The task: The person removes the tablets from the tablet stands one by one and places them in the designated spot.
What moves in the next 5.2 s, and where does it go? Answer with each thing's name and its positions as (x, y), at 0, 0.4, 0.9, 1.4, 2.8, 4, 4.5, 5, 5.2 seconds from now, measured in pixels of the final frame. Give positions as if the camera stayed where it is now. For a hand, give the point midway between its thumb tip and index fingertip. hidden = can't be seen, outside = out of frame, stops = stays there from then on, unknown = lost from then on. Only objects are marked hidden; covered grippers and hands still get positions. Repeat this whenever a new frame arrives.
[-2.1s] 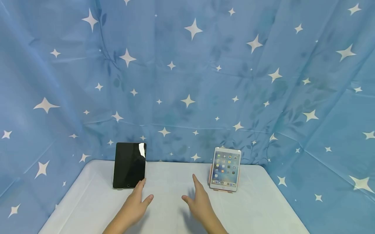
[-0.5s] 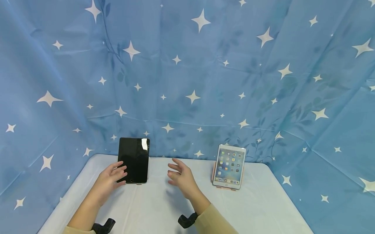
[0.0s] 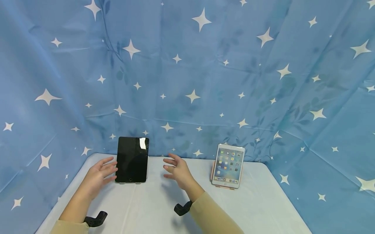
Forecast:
left hand: (116, 162) (114, 160) (114, 155) (116, 150) (119, 144) (119, 145) (119, 144) (119, 146) (119, 147)
right hand: (168, 160) (164, 158) (160, 153) (157, 150) (151, 145) (149, 147) (150, 146) (151, 148) (151, 149)

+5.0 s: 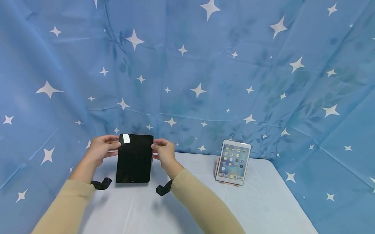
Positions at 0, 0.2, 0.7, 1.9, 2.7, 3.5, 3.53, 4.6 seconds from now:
black tablet: (135, 159) (134, 160) (135, 167) (133, 181) (133, 190) (132, 195) (132, 195) (131, 201)
left hand: (123, 141) (123, 142) (123, 147) (123, 161) (123, 169) (123, 174) (123, 175) (123, 180)
right hand: (154, 143) (154, 144) (154, 149) (154, 163) (154, 171) (154, 176) (154, 177) (153, 182)

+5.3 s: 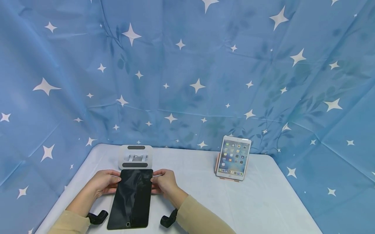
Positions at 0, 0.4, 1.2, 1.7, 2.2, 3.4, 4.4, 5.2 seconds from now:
left hand: (124, 179) (123, 179) (122, 180) (119, 180) (117, 180) (122, 175) (154, 174) (172, 175)
right hand: (153, 179) (154, 179) (156, 181) (156, 181) (157, 182) (159, 181) (178, 178) (199, 178)

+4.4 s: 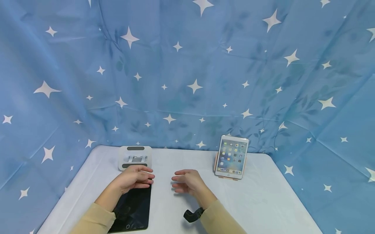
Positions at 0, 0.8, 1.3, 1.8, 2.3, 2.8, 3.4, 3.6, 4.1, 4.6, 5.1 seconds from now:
left hand: (153, 174) (171, 174) (181, 174) (189, 174) (195, 169) (202, 167) (208, 160) (209, 158) (213, 153) (216, 148) (220, 147)
right hand: (177, 177) (198, 177) (216, 178) (231, 178) (240, 177) (247, 175) (254, 168) (255, 165) (257, 158) (257, 155) (254, 150)

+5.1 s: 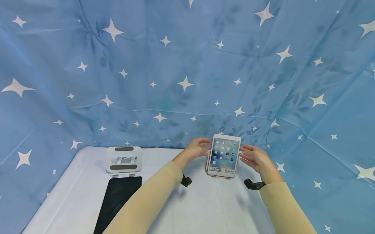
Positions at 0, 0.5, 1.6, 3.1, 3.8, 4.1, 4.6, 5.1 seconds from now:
white tablet with app icons: (224, 155) (225, 156) (226, 157) (225, 164) (224, 170) (225, 172) (225, 176) (224, 180)
left hand: (212, 146) (215, 145) (217, 145) (216, 147) (216, 152) (215, 155) (215, 159) (214, 162)
right hand: (247, 148) (245, 147) (244, 148) (242, 152) (241, 156) (241, 159) (240, 162) (240, 166)

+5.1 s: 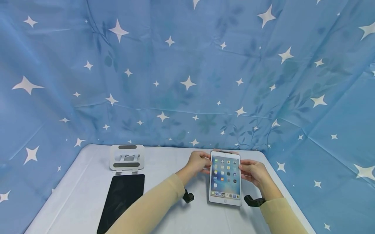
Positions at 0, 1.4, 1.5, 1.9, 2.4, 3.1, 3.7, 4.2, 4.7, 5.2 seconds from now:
white tablet with app icons: (226, 178) (226, 190) (225, 190) (226, 193) (226, 196) (226, 201) (226, 203) stops
left hand: (215, 161) (214, 172) (214, 173) (214, 176) (214, 179) (215, 183) (215, 185) (214, 186) stops
right hand: (241, 165) (240, 175) (240, 176) (239, 178) (239, 181) (240, 186) (240, 188) stops

